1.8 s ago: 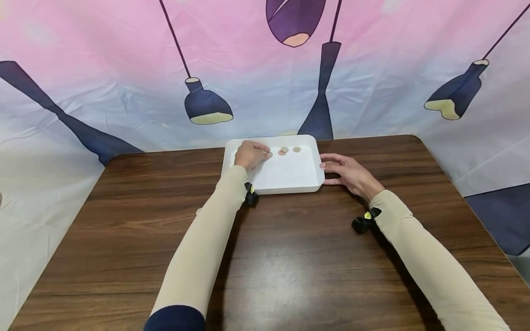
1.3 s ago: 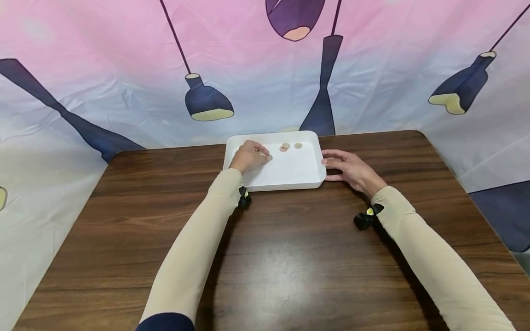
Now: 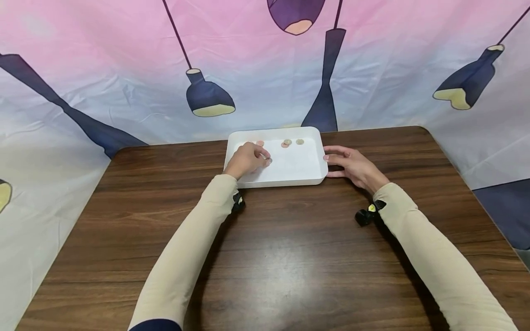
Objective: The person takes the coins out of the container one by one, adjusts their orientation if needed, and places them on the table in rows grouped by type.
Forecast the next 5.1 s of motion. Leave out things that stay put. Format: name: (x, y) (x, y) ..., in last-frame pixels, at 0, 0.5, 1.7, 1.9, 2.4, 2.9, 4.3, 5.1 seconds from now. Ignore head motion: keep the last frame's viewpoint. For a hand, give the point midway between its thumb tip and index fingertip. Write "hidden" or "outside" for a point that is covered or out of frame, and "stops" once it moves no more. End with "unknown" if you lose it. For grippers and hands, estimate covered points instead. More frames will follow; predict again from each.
silver coin: (269, 161) (270, 160) (264, 156) (258, 156) (243, 166) (247, 186) (260, 199) (261, 198)
left hand: (263, 160) (263, 160) (259, 155) (253, 155) (237, 167) (241, 188) (251, 200) (257, 195)

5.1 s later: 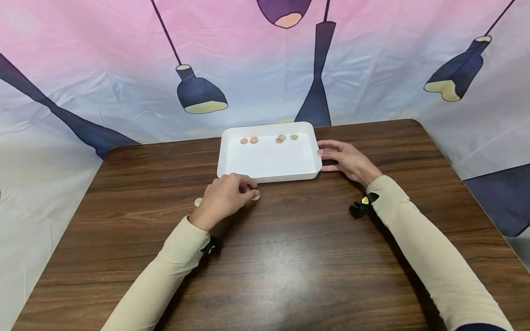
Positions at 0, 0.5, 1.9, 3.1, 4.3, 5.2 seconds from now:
copper coin: (254, 139) hidden (256, 141) (266, 154) stops
left hand: (251, 191) (252, 144) (247, 142) (258, 155) stops

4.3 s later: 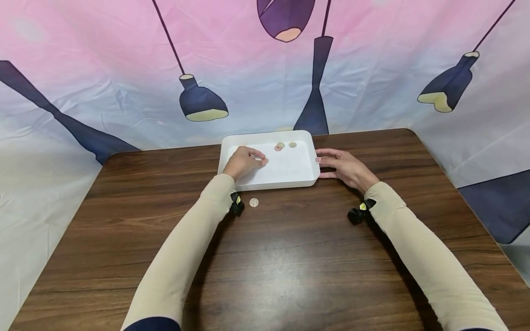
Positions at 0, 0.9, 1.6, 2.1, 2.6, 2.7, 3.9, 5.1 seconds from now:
copper coin: (265, 161) (266, 161) (271, 165) (271, 165) (268, 164) (268, 165) (225, 181) (220, 224)
left hand: (259, 161) (261, 161) (263, 166) (264, 166) (263, 163) (263, 164) (217, 182) (212, 226)

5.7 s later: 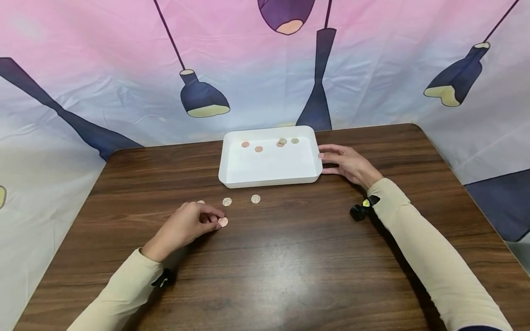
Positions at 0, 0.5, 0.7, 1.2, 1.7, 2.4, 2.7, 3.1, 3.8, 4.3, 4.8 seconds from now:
copper coin: (258, 149) (258, 149) (258, 149) (258, 149) (258, 149) (262, 152) (267, 158) stops
left hand: (216, 223) (216, 219) (218, 206) (235, 160) (244, 153) (252, 156) (257, 160) (259, 161) (264, 158) stops

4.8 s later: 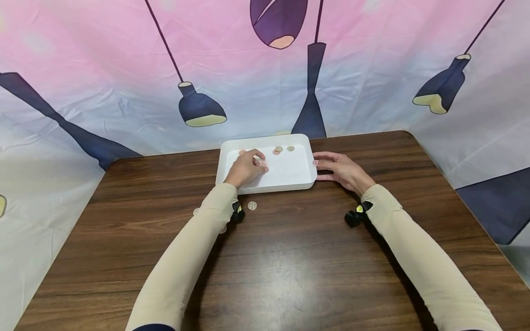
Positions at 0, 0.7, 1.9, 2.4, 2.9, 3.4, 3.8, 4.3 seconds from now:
copper coin: (263, 165) (262, 164) (251, 195) (247, 217) (248, 223) stops
left hand: (259, 165) (256, 164) (243, 196) (241, 218) (241, 224) (241, 227) (241, 227) (241, 205)

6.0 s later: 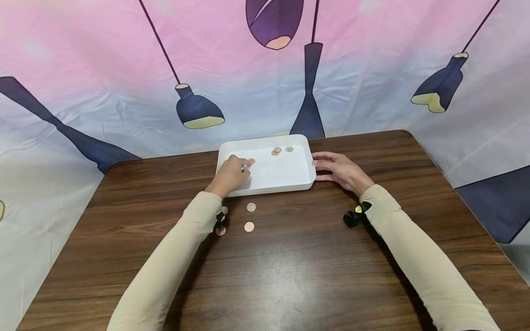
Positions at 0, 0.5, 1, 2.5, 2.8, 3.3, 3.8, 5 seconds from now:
copper coin: (252, 161) (263, 169) (262, 169) (261, 165) (261, 167) (259, 178) (270, 205) (277, 221)
left hand: (243, 166) (253, 172) (257, 166) (257, 163) (253, 165) (251, 177) (261, 203) (271, 223)

